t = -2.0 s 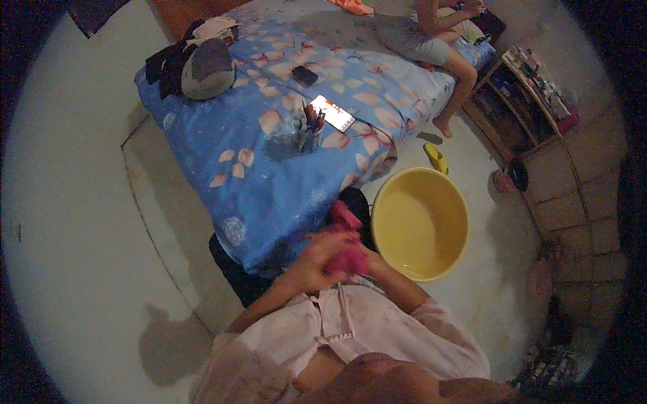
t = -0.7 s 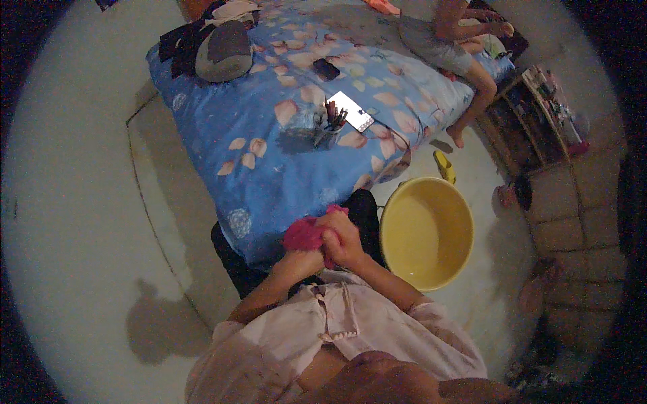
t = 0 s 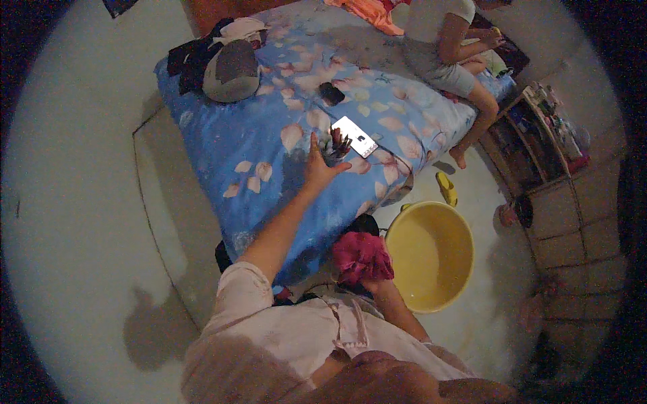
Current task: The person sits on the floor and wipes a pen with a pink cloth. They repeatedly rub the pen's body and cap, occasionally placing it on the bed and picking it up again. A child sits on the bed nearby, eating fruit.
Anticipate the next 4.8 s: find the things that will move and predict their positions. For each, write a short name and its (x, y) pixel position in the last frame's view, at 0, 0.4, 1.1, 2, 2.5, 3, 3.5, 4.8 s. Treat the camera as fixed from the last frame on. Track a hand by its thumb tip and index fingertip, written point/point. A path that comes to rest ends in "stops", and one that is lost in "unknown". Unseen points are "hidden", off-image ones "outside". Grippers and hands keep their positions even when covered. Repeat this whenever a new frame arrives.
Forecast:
pink cloth: (362, 258) (356, 255) (324, 250) (337, 258) (315, 234) (327, 227) (332, 223) (320, 217)
clear cup of pens: (333, 147) (279, 130) (231, 146) stops
black and red pen: hidden hidden hidden (213, 131) (311, 220) (321, 247) (323, 247) (326, 208)
left hand: (348, 166)/(315, 134) (292, 144)/(268, 128) (239, 153)/(216, 138) (217, 121)/(215, 120) (302, 244)/(299, 240) (323, 263)/(319, 253) (324, 258)/(324, 257) (323, 237)/(314, 224)
right hand: (381, 240)/(359, 234) (380, 238)/(353, 234) (341, 228)/(319, 228) (349, 244)/(331, 241) (323, 226)/(318, 214) (328, 217)/(326, 216) (332, 215)/(331, 212) (334, 207)/(325, 202)

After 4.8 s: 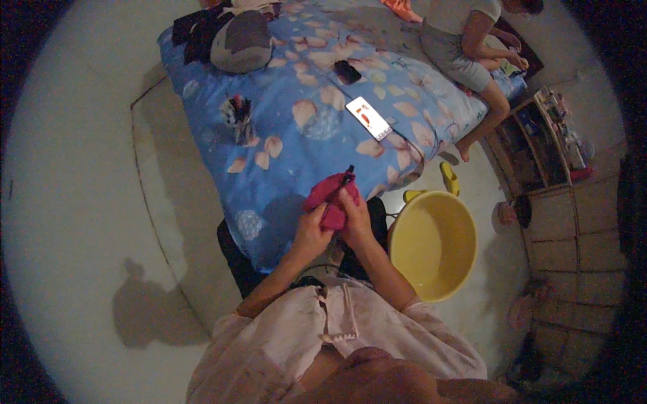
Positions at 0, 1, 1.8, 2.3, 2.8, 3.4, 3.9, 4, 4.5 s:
pink cloth: (332, 199) (305, 174) (302, 154) (304, 155) (302, 152) (303, 154) (309, 181) (308, 186) (296, 206)
black and red pen: (338, 190) (308, 173) (304, 157) (304, 159) (302, 157) (309, 178) (309, 200) (306, 207) (285, 223)
left hand: (333, 219)/(324, 206) (298, 188)/(308, 186) (290, 183)/(305, 180) (294, 179)/(303, 172) (288, 177)/(302, 174) (297, 173)/(308, 171) (306, 189)/(315, 191) (303, 202)/(312, 209) (292, 227)/(290, 225)
right hand: (348, 189)/(336, 182) (308, 168)/(308, 163) (306, 152)/(305, 143) (304, 147)/(307, 144) (305, 144)/(306, 142) (314, 144)/(312, 146) (319, 165)/(317, 162) (318, 170)/(316, 168) (298, 195)/(300, 193)

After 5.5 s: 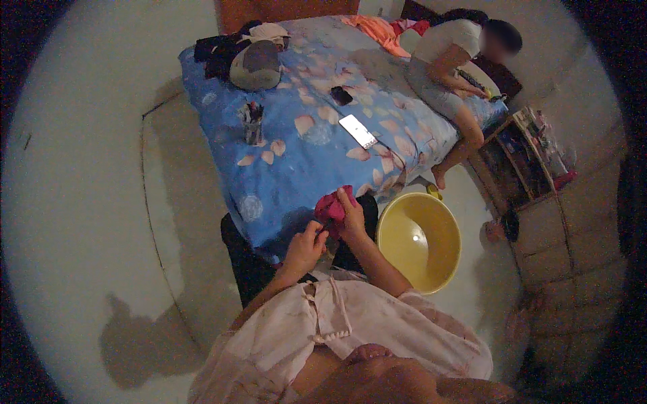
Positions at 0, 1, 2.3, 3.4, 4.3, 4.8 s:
pink cloth: (332, 209) (304, 224) (318, 214) (315, 217) (302, 220) (312, 216)
black and red pen: (325, 225) (315, 210) (321, 218) (318, 222) (310, 207) (318, 216)
left hand: (325, 233)/(319, 230) (317, 232)/(309, 221) (310, 230)/(316, 237) (313, 230)/(314, 233) (316, 227)/(310, 218) (317, 230)/(323, 237)
right hand: (341, 191)/(335, 194) (318, 210)/(311, 203) (334, 199)/(320, 200) (322, 199)/(317, 204) (324, 204)/(310, 201) (336, 196)/(313, 206)

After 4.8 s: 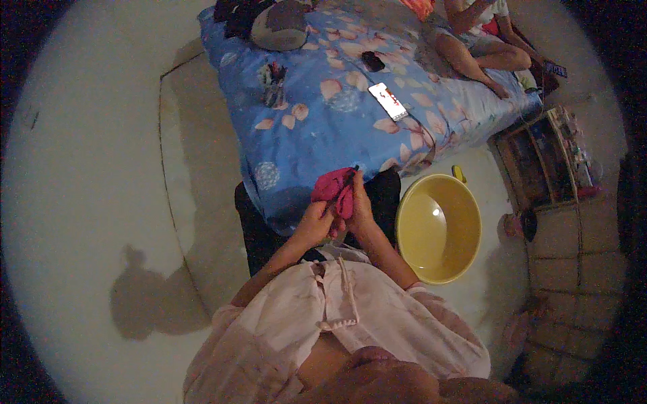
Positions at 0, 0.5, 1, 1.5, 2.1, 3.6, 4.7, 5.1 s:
pink cloth: (335, 191) (337, 191) (330, 194) (333, 194) (341, 189) (347, 196) (320, 210) (321, 205)
black and red pen: (341, 191) (337, 200) (344, 183) (344, 184) (345, 205) (353, 176) (322, 197) (324, 191)
left hand: (338, 206)/(344, 215) (338, 214)/(332, 214) (332, 212)/(325, 206) (333, 212)/(325, 204) (334, 211)/(341, 219) (325, 200)/(323, 196) (320, 213)/(321, 207) (323, 217)/(321, 205)
right hand: (363, 173)/(337, 179) (347, 172)/(340, 176) (342, 176)/(336, 178) (343, 178)/(338, 180) (349, 175)/(342, 175) (345, 188)/(344, 182) (329, 200)/(323, 190) (333, 193)/(327, 186)

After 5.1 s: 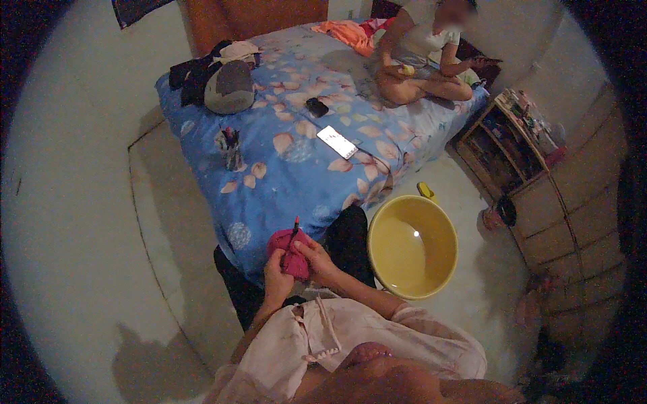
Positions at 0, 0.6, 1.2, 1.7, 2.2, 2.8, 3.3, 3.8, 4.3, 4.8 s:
pink cloth: (291, 252) (298, 239) (296, 243) (291, 250) (288, 258) (301, 242) (309, 232) (301, 240) (289, 257) (291, 253)
black and red pen: (291, 239) (289, 259) (290, 259) (295, 238) (293, 242) (296, 262) (302, 245) (295, 244) (293, 240) (287, 239)
left hand: (295, 263)/(291, 253) (297, 261)/(295, 255) (295, 261)/(297, 258) (293, 260)/(290, 255) (286, 260)/(292, 264) (302, 267)/(299, 265) (300, 266)/(300, 270) (291, 260)/(298, 268) (292, 260)/(297, 270) (291, 266)/(283, 256)
right hand: (300, 239)/(294, 234) (304, 230)/(298, 227) (306, 231)/(300, 226) (298, 241)/(295, 234) (301, 242)/(295, 236) (309, 230)/(302, 227) (321, 222)/(309, 221) (310, 233)/(299, 229) (302, 242)/(293, 240) (303, 239)/(294, 233)

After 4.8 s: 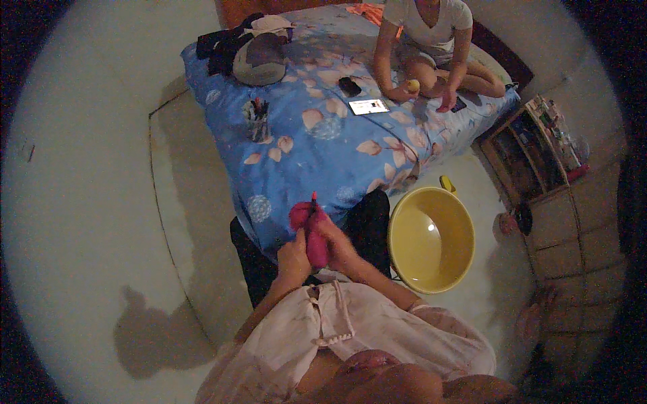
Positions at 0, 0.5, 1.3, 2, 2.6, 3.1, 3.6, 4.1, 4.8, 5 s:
pink cloth: (312, 231) (341, 207) (334, 217) (334, 220) (356, 209) (341, 226) (314, 235) (331, 220) (328, 222) (310, 232)
black and red pen: (309, 216) (329, 241) (314, 222) (321, 224) (320, 225) (339, 242) (319, 224) (304, 223) (314, 226) (317, 218)
left hand: (311, 244)/(303, 233) (319, 248)/(321, 252) (317, 244)/(314, 244) (317, 239)/(326, 246) (322, 245)/(330, 257) (332, 255)/(338, 266) (320, 252)/(316, 243) (310, 248)/(306, 242) (302, 242)/(312, 247) (313, 238)/(316, 241)
right hand: (326, 218)/(318, 211) (359, 197)/(342, 194) (347, 204)/(330, 200) (353, 207)/(334, 205) (373, 196)/(355, 193) (358, 204)/(341, 205) (325, 222)/(315, 223) (343, 210)/(326, 209) (342, 212)/(328, 209) (319, 220)/(314, 215)

